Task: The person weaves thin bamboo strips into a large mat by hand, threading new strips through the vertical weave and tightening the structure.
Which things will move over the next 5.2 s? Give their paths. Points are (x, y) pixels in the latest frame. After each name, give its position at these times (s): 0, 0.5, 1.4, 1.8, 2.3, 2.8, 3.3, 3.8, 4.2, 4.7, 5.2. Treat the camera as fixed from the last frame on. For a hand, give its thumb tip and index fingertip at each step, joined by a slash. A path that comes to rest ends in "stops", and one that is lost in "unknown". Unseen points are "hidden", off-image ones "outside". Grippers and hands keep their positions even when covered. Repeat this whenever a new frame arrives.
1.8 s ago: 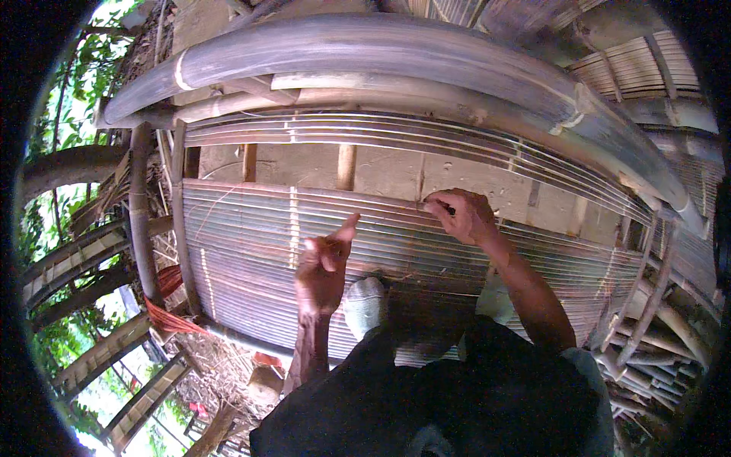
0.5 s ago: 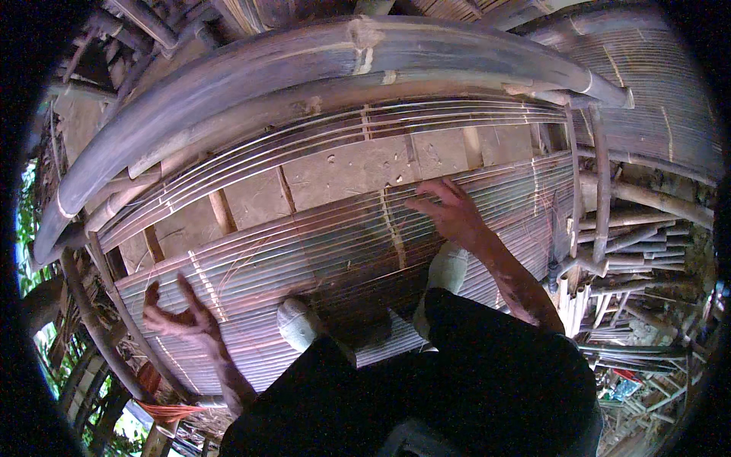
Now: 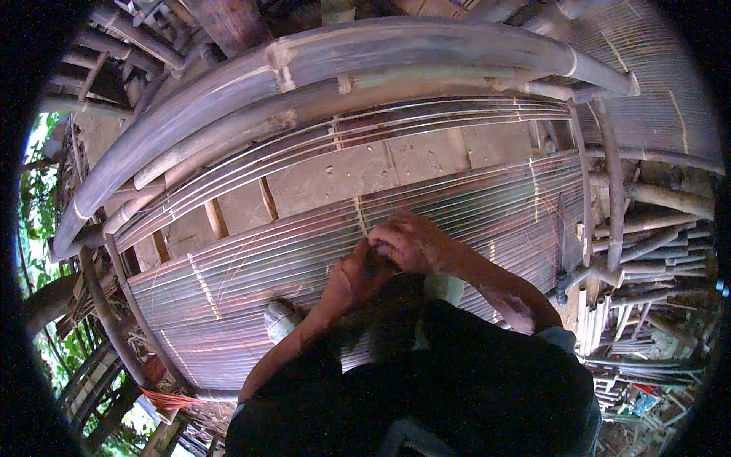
thin reddish binding strand: (371, 244) (328, 274) (346, 173) (381, 179) (379, 171) (378, 182) (396, 178) (485, 195) (451, 191) (338, 264) (322, 277)
left hand: (382, 266)/(371, 250) (322, 285)/(322, 290) (289, 201)/(295, 189) (374, 180)/(369, 175) (366, 181)/(365, 185) (371, 186)/(378, 185) (362, 179)/(359, 182) (417, 199)/(394, 149) (386, 240)/(381, 201) (213, 379)/(224, 359) (220, 392)/(215, 401)
right hand: (383, 251)/(376, 241) (421, 224)/(423, 199) (400, 173)/(394, 161) (402, 184)/(397, 181) (405, 174)/(400, 164) (394, 188)/(390, 182) (461, 177)/(453, 182) (608, 257)/(592, 260) (541, 167)/(522, 168) (412, 170)/(408, 167) (412, 188)/(423, 190)

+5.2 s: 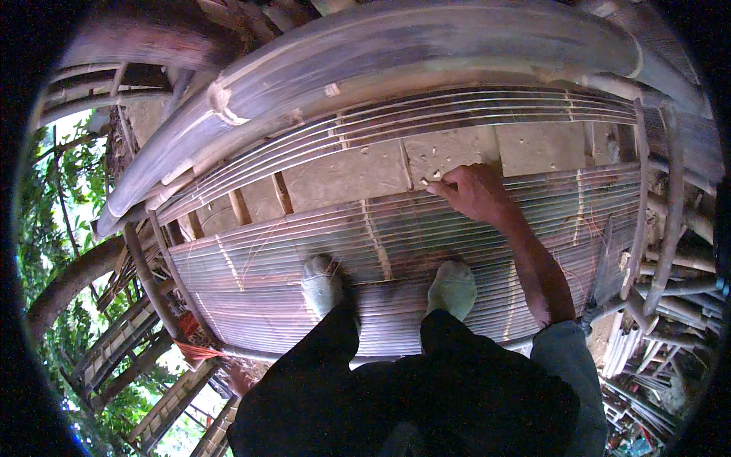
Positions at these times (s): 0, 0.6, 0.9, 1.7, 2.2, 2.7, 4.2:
thin reddish binding strand: (340, 263) (396, 206) (399, 206) (380, 239) (382, 263) (384, 269) hidden
left hand: (242, 348)/(237, 355) (374, 222)/(374, 214) (370, 220)/(363, 211) (349, 282)/(349, 279) (387, 327)/(396, 321) (389, 325)/(406, 316) (228, 136)/(219, 139)
right hand: (432, 190)/(447, 191) (435, 188)/(444, 185) (437, 188)/(444, 185) (441, 185)/(448, 183) (386, 256)/(395, 233) (360, 256)/(371, 236) (539, 204)/(543, 203)

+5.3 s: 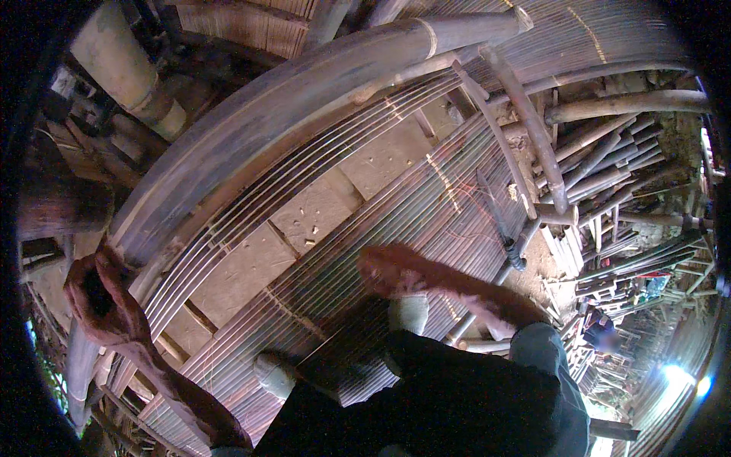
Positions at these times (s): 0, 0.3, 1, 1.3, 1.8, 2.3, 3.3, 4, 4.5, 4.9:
thin reddish binding strand: (466, 202) (466, 202) (448, 178) (440, 177) (454, 184) (438, 172) (381, 228) (423, 264) (454, 161) (441, 143)
left hand: (100, 257)/(95, 254) (100, 255)/(96, 252) (100, 256)/(95, 251) (101, 256)/(96, 253) (99, 257)/(94, 254) (99, 257)/(93, 254) (96, 252)/(91, 245) (97, 252)/(87, 232) (100, 241)/(102, 238) (211, 195)/(205, 183)
right hand: (374, 267)/(369, 253) (411, 196)/(421, 183) (434, 169)/(441, 167) (425, 172)/(433, 172) (451, 165)/(457, 164) (433, 164)/(438, 162) (375, 237)/(374, 229) (437, 279)/(438, 274) (455, 157)/(459, 149) (442, 141)/(451, 133)

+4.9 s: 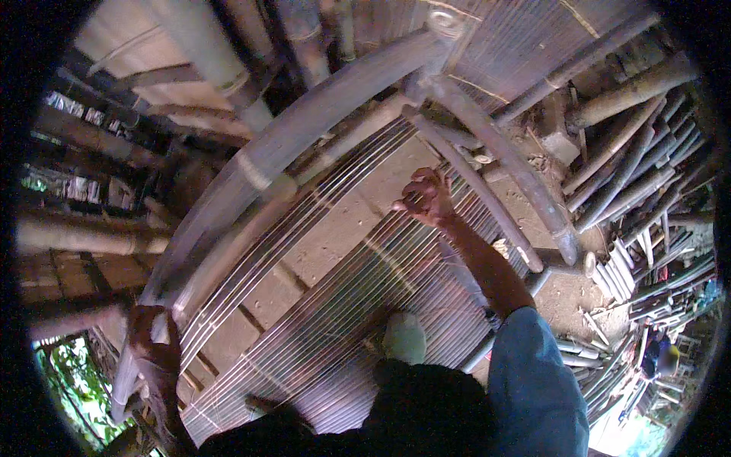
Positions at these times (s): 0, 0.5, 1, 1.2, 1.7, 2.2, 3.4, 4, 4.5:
thin reddish binding strand: (391, 215) (377, 224) (380, 229) (380, 226) (380, 232) (393, 243) (379, 212) (380, 217) (383, 199)
left hand: (168, 316)/(162, 311) (365, 244)/(354, 247) (367, 247)/(359, 261) (367, 246)/(357, 259) (366, 247)/(360, 256) (381, 239)/(373, 231) (373, 212)/(377, 217) stops
right hand: (400, 207)/(411, 195) (396, 206)/(419, 199) (398, 203)/(417, 197) (398, 201)/(417, 195) (395, 212)/(407, 196) (402, 250)/(409, 248) (386, 209)/(381, 203) (387, 209)/(389, 206) (401, 198)/(399, 192)

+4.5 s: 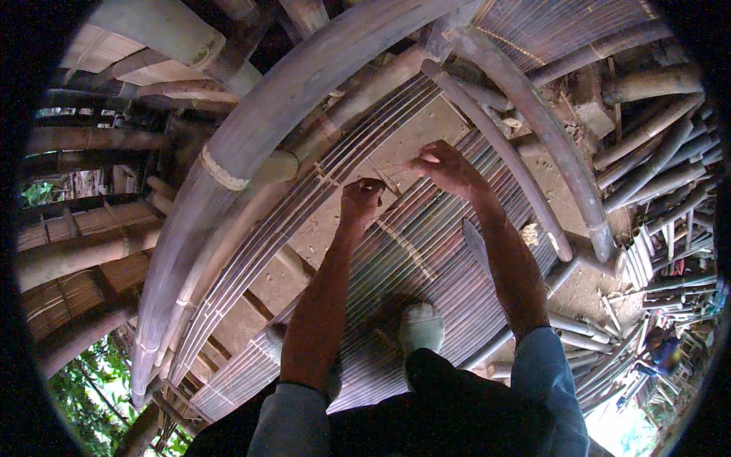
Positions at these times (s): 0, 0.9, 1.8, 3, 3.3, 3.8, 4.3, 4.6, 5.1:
thin reddish binding strand: (395, 171) (439, 208) (419, 235) (379, 265) (391, 297) (386, 290) (353, 303) stops
long thin bamboo slat: (265, 263) (265, 263) (265, 263) (265, 263) (265, 263) (265, 263) (265, 263) (233, 297) (248, 329)
left hand: (380, 187)/(384, 188) (377, 190)/(372, 175) (440, 314)/(465, 289) (400, 386)/(393, 381) (422, 390)/(406, 387) (417, 395)/(416, 383) (326, 271)/(325, 253) (299, 254)/(294, 244) (324, 273)/(312, 259)
right hand: (416, 171)/(414, 164) (498, 220)/(494, 227) (407, 169)/(409, 163) (380, 191)/(402, 187) (401, 298)/(397, 276) (407, 346)/(405, 322) (451, 351)/(448, 330) (476, 328)/(473, 311) (445, 189)/(436, 170)

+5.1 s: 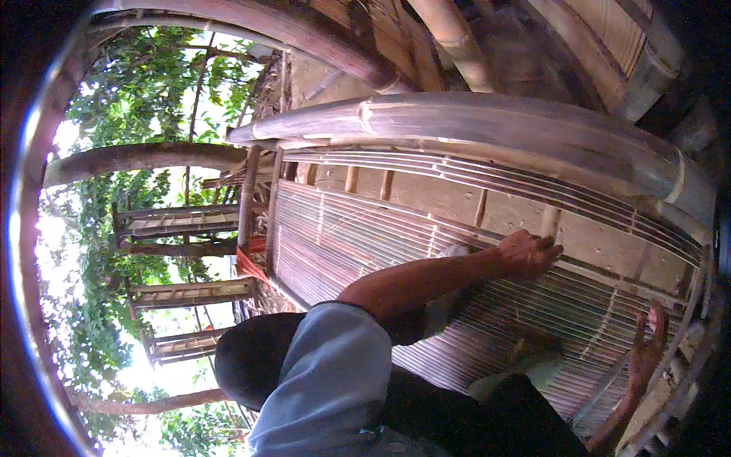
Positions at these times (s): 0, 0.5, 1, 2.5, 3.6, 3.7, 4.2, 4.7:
thin reddish binding strand: (600, 332) (600, 332) (600, 332) (640, 274) (645, 281) (647, 284) (655, 289) (661, 316)
long thin bamboo slat: (463, 227) (555, 260) (544, 254) (590, 272) stops
left hand: (545, 266)/(553, 249) (530, 257)/(532, 247) (521, 254)/(524, 245) (596, 245)/(593, 243) (620, 263)/(618, 261) (621, 262)/(619, 262) (620, 266)/(620, 273) (618, 267)/(619, 272)
right hand: (643, 321)/(652, 306) (664, 296)/(666, 299) (665, 289)/(665, 302) (663, 288)/(661, 288) (667, 296)/(661, 290) (663, 296)/(660, 293) (674, 303)/(674, 296) (674, 367)/(674, 364)

